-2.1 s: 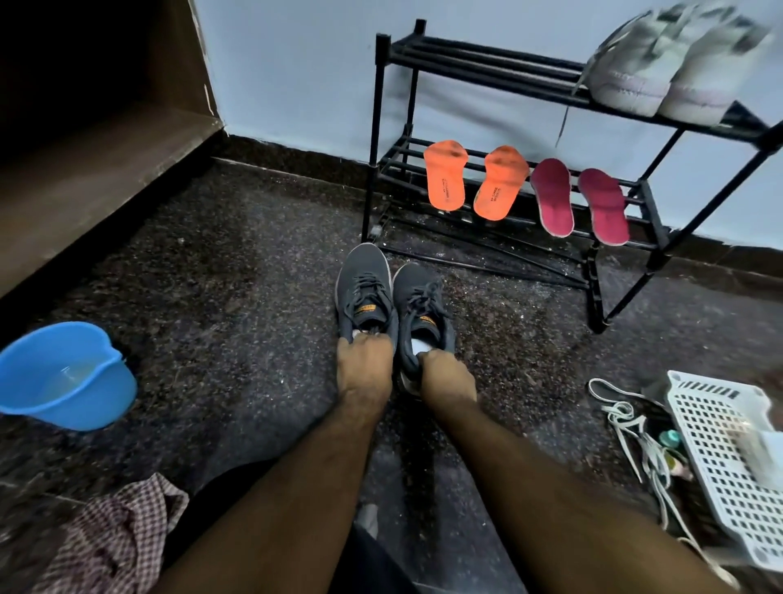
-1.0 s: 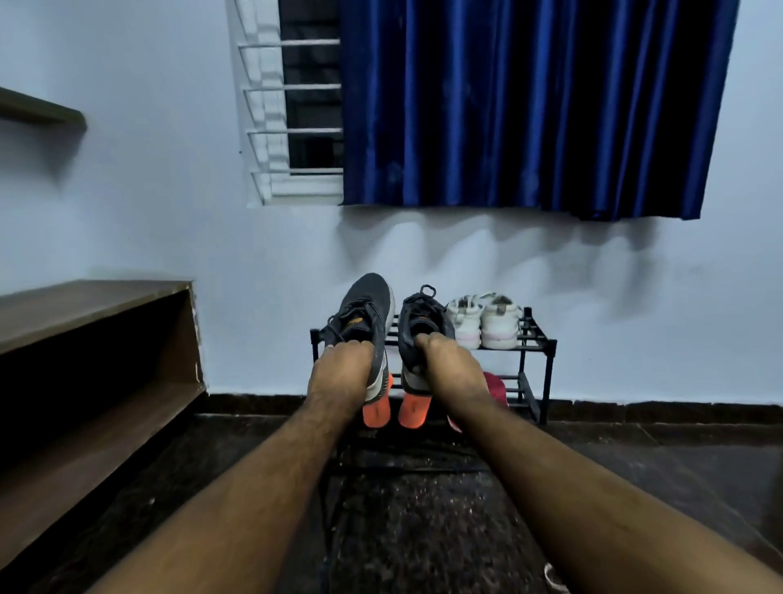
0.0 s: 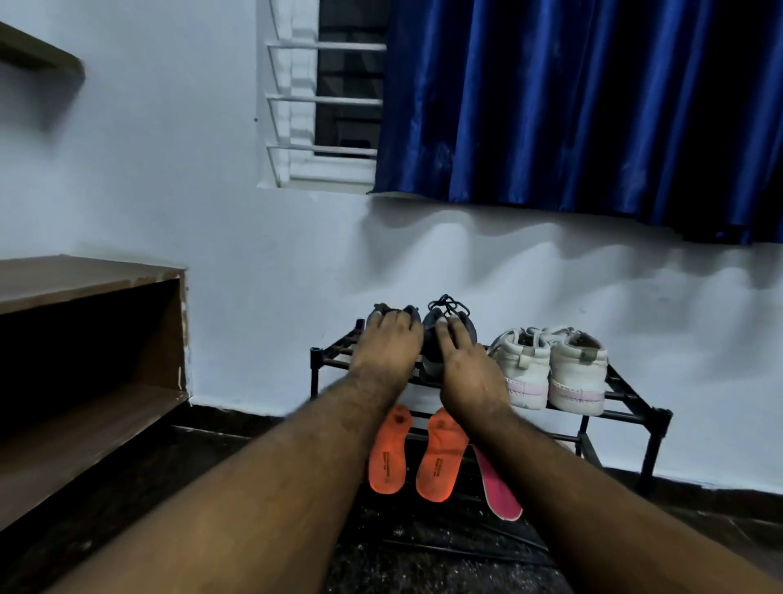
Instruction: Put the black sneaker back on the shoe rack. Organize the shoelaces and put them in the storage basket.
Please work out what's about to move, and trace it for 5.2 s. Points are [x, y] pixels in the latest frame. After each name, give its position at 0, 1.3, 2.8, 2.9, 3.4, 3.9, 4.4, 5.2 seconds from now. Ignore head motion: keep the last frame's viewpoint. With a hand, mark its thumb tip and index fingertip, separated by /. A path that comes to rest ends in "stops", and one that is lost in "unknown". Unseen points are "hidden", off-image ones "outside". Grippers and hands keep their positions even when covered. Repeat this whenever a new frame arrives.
black sneaker: [391, 323] [420, 410] [420, 410] [420, 410] [420, 410] [420, 410] [420, 410] hidden
black sneaker: [445, 331] [495, 422] [495, 422] [495, 422] [495, 422] [495, 422] [495, 422] hidden
left hand: [401, 352]/[412, 317] outside outside outside outside outside outside outside
right hand: [453, 372]/[444, 318] outside outside outside outside outside outside outside

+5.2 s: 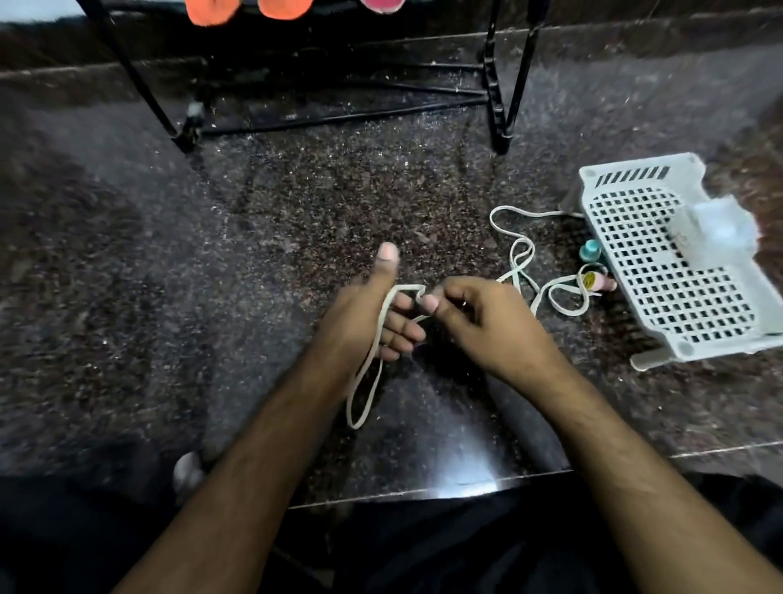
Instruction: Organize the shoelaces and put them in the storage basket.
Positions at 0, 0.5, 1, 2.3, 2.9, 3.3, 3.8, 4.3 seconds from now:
white shoelace: [382, 331] [376, 416] [396, 339] [435, 323] [416, 321] [403, 293] [387, 289] [375, 306]
left hand: [389, 250]/[415, 309] [438, 278]/[443, 341] [386, 249]/[409, 270] [425, 282]/[434, 327] [425, 279]/[438, 322] [394, 246]/[425, 284] [368, 235]/[406, 265] [362, 254]/[400, 279]
right hand: [427, 298]/[432, 313] [428, 328]/[433, 327] [416, 316]/[420, 325] [446, 269]/[425, 293] [465, 252]/[457, 304] [429, 297]/[436, 337] [393, 338]/[409, 373] [385, 353]/[394, 384]

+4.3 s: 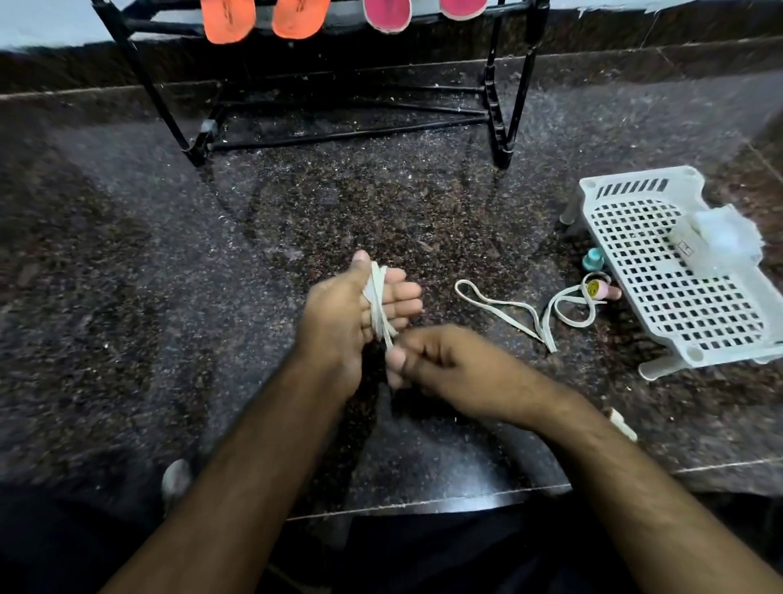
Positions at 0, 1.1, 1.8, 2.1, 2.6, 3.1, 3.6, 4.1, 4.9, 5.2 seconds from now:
white shoelace: [378, 301] [424, 308] [415, 315] [413, 312] [464, 285] [729, 286] [718, 302] [705, 293] [741, 309] [741, 309]
white shoelace: [536, 312] [536, 312] [536, 312] [536, 312] [536, 312] [536, 312] [536, 312] [536, 312] [630, 300] [627, 312]
left hand: [366, 254]/[403, 280] [410, 248]/[430, 304] [384, 253]/[407, 299] [389, 250]/[408, 300] [474, 263]/[487, 264] [756, 273]/[752, 271] [731, 288]/[717, 292] [711, 276]/[697, 272] [554, 304]/[547, 309] [537, 263]/[530, 274]
right hand: [388, 353]/[397, 385] [431, 291]/[429, 318] [432, 293]/[409, 314] [421, 306]/[408, 311] [494, 275]/[490, 299] outside outside outside [573, 298]/[569, 281] [526, 289]/[559, 310]

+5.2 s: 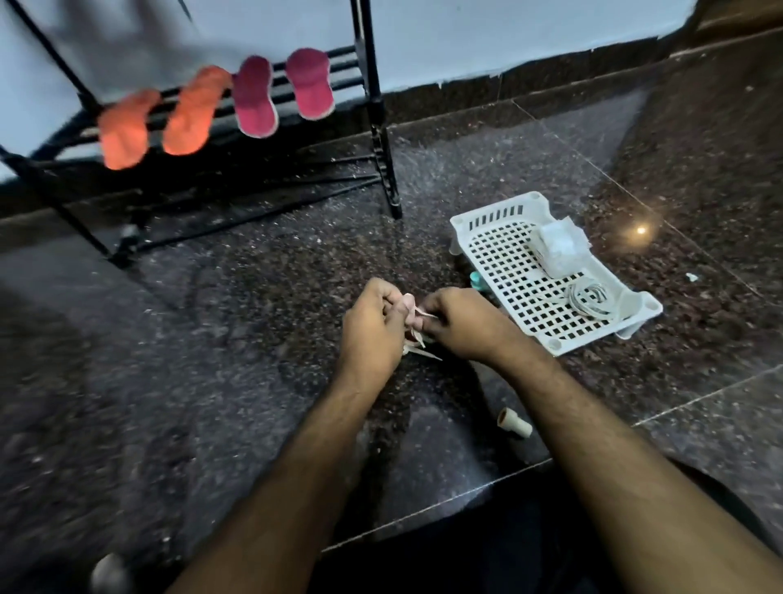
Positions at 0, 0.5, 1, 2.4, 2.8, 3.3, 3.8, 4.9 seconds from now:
white shoelace: [416, 331] [347, 383] [347, 357] hidden [309, 342] [335, 340] [304, 341] [310, 329]
left hand: [408, 298]/[404, 308] [328, 350]/[320, 334] [342, 313]/[353, 328] [339, 308]/[357, 346] [260, 308]/[270, 321] [328, 315]/[337, 345] [284, 294]/[315, 313] [275, 297]/[287, 339]
right hand: [411, 320]/[437, 333] [358, 327]/[343, 353] [355, 308]/[361, 329] [339, 319]/[353, 351] [358, 355]/[385, 375] [344, 322]/[349, 353] [333, 368]/[339, 390] [340, 355]/[359, 371]

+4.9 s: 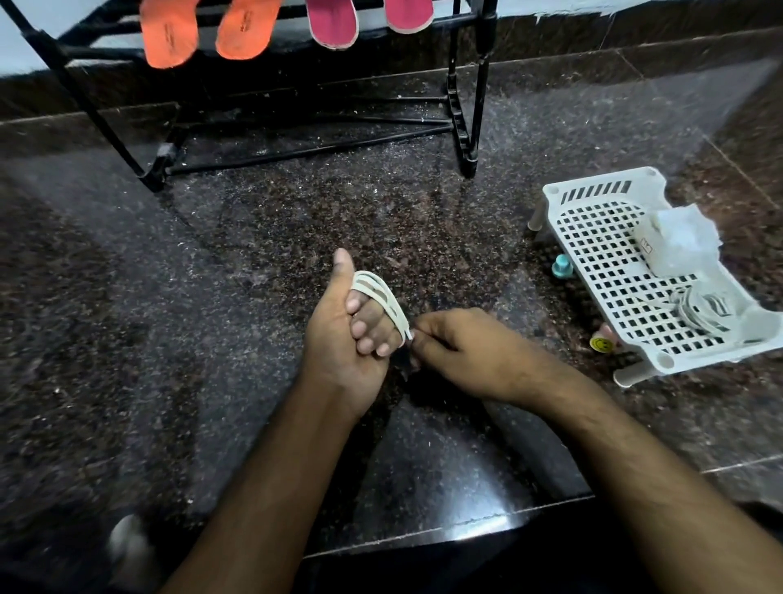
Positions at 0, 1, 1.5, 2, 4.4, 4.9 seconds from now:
white shoelace: [383, 303] [388, 293] [419, 298] [520, 283] [664, 277] [664, 277]
white plastic storage basket: [656, 272] [656, 272] [656, 272] [656, 272] hidden [655, 228]
left hand: [339, 254]/[353, 310] [337, 257]/[368, 311] [393, 271]/[411, 288] [509, 256]/[520, 269] [692, 335]/[657, 290] [637, 351]/[618, 317]
right hand: [406, 335]/[424, 356] [404, 304]/[392, 311] [439, 277]/[438, 291] [551, 266]/[550, 287] unknown

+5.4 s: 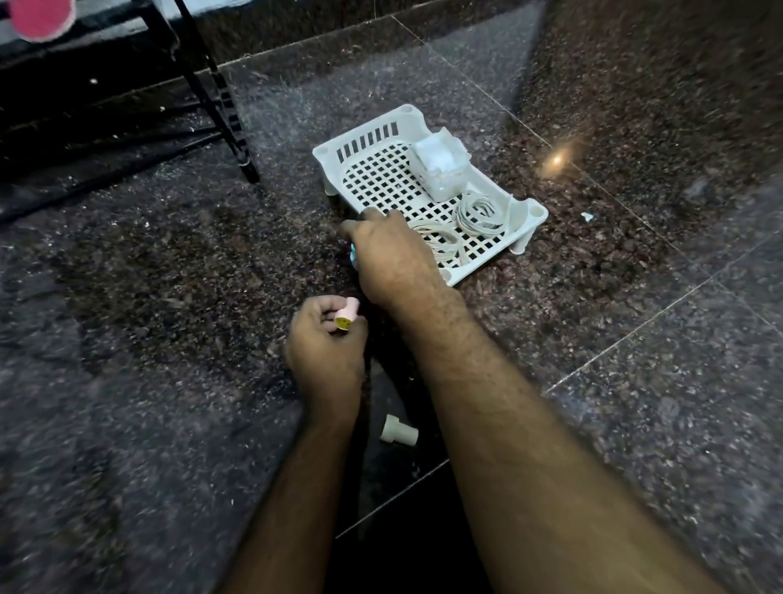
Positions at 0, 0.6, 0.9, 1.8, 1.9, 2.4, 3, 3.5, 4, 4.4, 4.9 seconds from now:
white plastic storage basket: [425, 196] [425, 196] [424, 188] [321, 255] [304, 266] [238, 316] [226, 318] stops
small pink stamp with yellow smiley: [346, 315] [306, 256] [355, 206] [282, 281] [268, 301] [201, 359] [212, 344] [220, 316] [259, 314] stops
small teal stamp: [354, 255] [380, 208] [407, 223] [324, 278] [311, 292] [250, 344] [241, 349] [233, 354] [251, 347] [263, 350] [263, 350]
left hand: [361, 317]/[350, 306] [326, 259]/[296, 238] [367, 213]/[356, 194] [292, 289]/[272, 260] [279, 308]/[263, 289] [211, 366]/[195, 347] [204, 345]/[198, 329] [192, 343]/[194, 320] [257, 361]/[219, 307] [269, 367]/[209, 314] [378, 427]/[350, 397]
right hand: [367, 240]/[352, 224] [365, 217]/[361, 210] [410, 216]/[405, 211] [319, 298]/[317, 275] [309, 311]/[302, 290] [245, 364]/[235, 339] [206, 364]/[207, 311] [199, 329]/[208, 309] [239, 318]/[236, 307] [264, 310]/[244, 280] [346, 368]/[329, 344]

